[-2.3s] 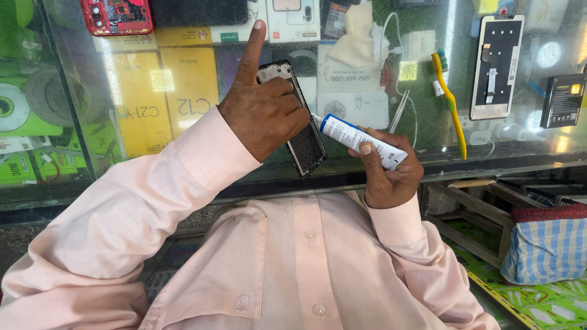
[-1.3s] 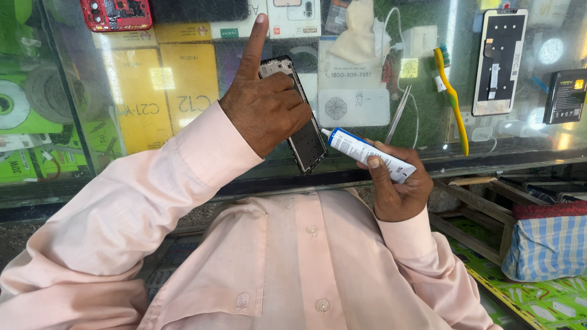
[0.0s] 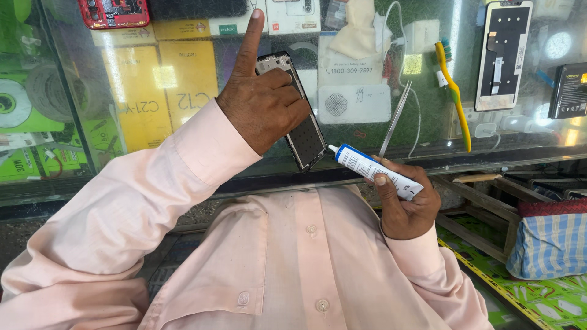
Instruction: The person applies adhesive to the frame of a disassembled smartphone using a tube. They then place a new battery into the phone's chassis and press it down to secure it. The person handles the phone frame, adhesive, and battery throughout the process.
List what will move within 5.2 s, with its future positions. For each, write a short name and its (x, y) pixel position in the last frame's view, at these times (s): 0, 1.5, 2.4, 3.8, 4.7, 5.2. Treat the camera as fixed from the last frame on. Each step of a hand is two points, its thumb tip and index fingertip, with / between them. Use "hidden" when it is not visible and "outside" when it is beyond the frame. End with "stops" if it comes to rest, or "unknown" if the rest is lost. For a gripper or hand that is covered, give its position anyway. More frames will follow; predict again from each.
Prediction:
black phone frame with perforated metal plate: (293, 112) (296, 114) (309, 85) (239, 155) (240, 167) (239, 166)
blue and white T-7000 adhesive tube: (377, 171) (373, 174) (409, 207) (402, 156) (394, 159) (392, 163)
left hand: (291, 101)/(282, 113) (288, 101)/(287, 111) (299, 88)/(291, 105) (263, 218)/(249, 110) (273, 223)/(252, 110) (275, 219)/(249, 106)
right hand: (380, 178)/(383, 166) (376, 180)/(376, 167) (434, 212)/(430, 189) (420, 170)/(415, 148) (404, 167)/(405, 150) (401, 173)/(403, 154)

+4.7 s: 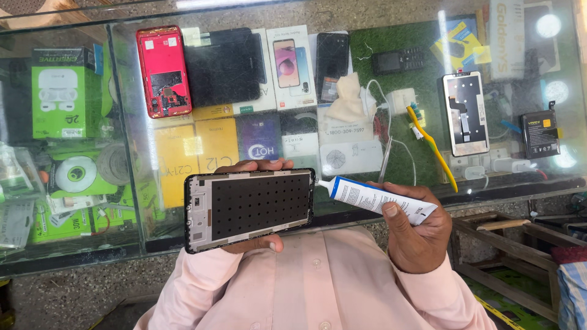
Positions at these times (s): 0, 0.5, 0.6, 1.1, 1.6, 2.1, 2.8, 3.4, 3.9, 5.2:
black phone frame with perforated metal plate: (249, 209) (248, 207) (249, 207) (249, 207) (247, 206) (245, 201) (241, 197) (242, 197) (242, 200) (240, 206)
blue and white T-7000 adhesive tube: (380, 200) (379, 202) (380, 202) (380, 201) (376, 201) (373, 202) (376, 202) (374, 206) (373, 212) (315, 161)
left hand: (276, 254)/(257, 167) (277, 250)/(255, 164) (276, 249)/(256, 163) (277, 249)/(256, 163) (277, 247)/(255, 161) (277, 244)/(250, 162) (275, 241)/(247, 160) (277, 241)/(248, 161) (276, 243)/(248, 159) (269, 249)/(245, 168)
right hand: (389, 206)/(388, 191) (387, 211)/(387, 195) (388, 211)/(388, 195) (388, 211)/(389, 195) (385, 212)/(385, 196) (383, 213)/(384, 197) (385, 213)/(386, 197) (384, 217)/(385, 201) (383, 222)/(384, 206) (397, 157)/(381, 140)

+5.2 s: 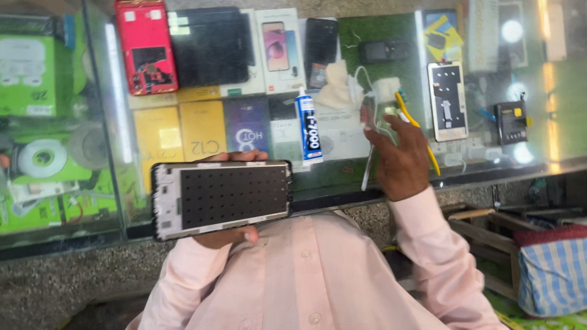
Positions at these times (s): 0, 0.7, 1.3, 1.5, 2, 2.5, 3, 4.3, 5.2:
black phone frame with perforated metal plate: (222, 198) (260, 222) (290, 239) (291, 238) (285, 237) (272, 212) (256, 206) (226, 148) (234, 146)
metal tweezers: (369, 167) (443, 192) (437, 208) (432, 207) (434, 207) (419, 194) (426, 188) (411, 188) (343, 200)
left hand: (253, 242)/(227, 158) (301, 273)/(266, 185) (345, 279)/(310, 209) (347, 281)/(313, 212) (341, 290)/(305, 203) (321, 285)/(294, 179) (294, 271)/(271, 177) (253, 184)/(201, 153) (332, 193)/(331, 187)
right hand: (379, 149)/(365, 133) (406, 184)/(415, 173) (392, 195)/(401, 188) (389, 195)/(398, 187) (391, 197)/(402, 189) (392, 190)/(394, 181) (404, 182)/(408, 173) (411, 181)/(410, 173) (351, 202)/(346, 198)

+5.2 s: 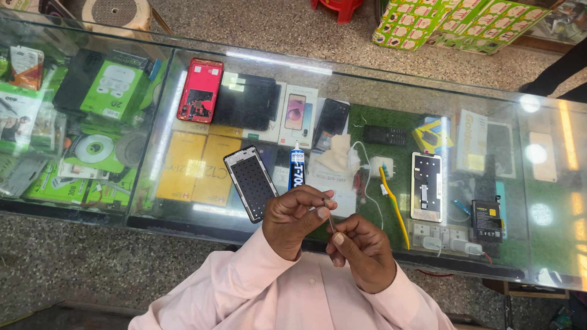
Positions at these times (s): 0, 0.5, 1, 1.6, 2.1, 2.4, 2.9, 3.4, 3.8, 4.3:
blue and white T-7000 adhesive tube: (296, 170) (296, 170) (296, 170) (296, 170) (296, 170) (296, 170) (296, 170) (360, 179) (409, 238) (407, 265)
metal tweezers: (332, 225) (346, 217) (350, 208) (353, 200) (350, 211) (411, 168) stops
left hand: (324, 213)/(324, 208) (302, 202)/(307, 197) (132, 218)/(128, 181) (124, 213)/(115, 201) (256, 272)/(254, 262) (271, 252)/(271, 243) (289, 235)/(289, 228) (268, 226)/(269, 220) (347, 195)/(362, 194) (387, 189)/(395, 187)
right hand: (340, 237)/(337, 233) (352, 232)/(348, 227) (355, 220)/(352, 217) (356, 215)/(354, 211) (361, 222)/(362, 217) (419, 180)/(423, 179) (321, 182)/(333, 166) (351, 186)/(366, 170) (404, 236)/(420, 224) (402, 262)/(418, 252)

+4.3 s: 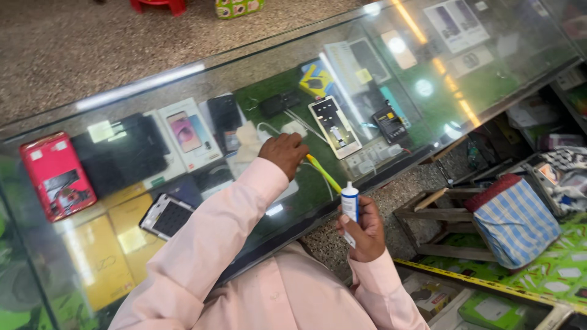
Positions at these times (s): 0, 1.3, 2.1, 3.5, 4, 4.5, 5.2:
blue and white T-7000 adhesive tube: (350, 215) (302, 228) (302, 230) (298, 234) (294, 237) (309, 220) (350, 109)
left hand: (299, 160)/(304, 155) (251, 208)/(256, 219) (260, 214)/(263, 221) (267, 226)/(261, 220) (266, 230)/(253, 235) (256, 260)/(253, 229) (211, 287)/(203, 271)
right hand: (344, 218)/(352, 199) (285, 245)/(283, 214) (286, 248)/(285, 216) (289, 247)/(289, 216) (291, 251)/(287, 222) (312, 232)/(306, 208) (339, 114)/(351, 101)

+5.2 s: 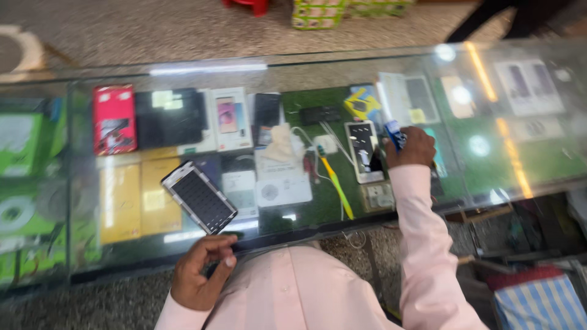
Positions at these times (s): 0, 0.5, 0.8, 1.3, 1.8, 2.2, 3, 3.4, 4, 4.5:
black phone frame with perforated metal plate: (199, 198) (199, 198) (211, 202) (235, 199) (256, 220) (261, 210) (220, 213) (239, 218) (236, 209) (246, 207)
white-edged phone display panel: (365, 151) (365, 151) (365, 151) (365, 151) (365, 151) (365, 151) (364, 149) (365, 147) (387, 183) (391, 190)
left hand: (229, 259)/(226, 242) (172, 221)/(150, 211) (173, 216)/(160, 202) (186, 229)/(187, 194) (211, 254)/(211, 206) (266, 234)/(230, 195) (205, 231)/(207, 175) (228, 231)/(232, 180) (216, 218)/(236, 186) (223, 216)/(247, 185)
right hand: (386, 139)/(401, 129) (231, 194)/(232, 171) (224, 199)/(229, 172) (252, 200)/(254, 166) (270, 218)/(270, 175) (276, 213)/(277, 172) (362, 177)/(387, 156) (367, 179)/(386, 153) (388, 216)/(403, 193) (443, 207)/(442, 200)

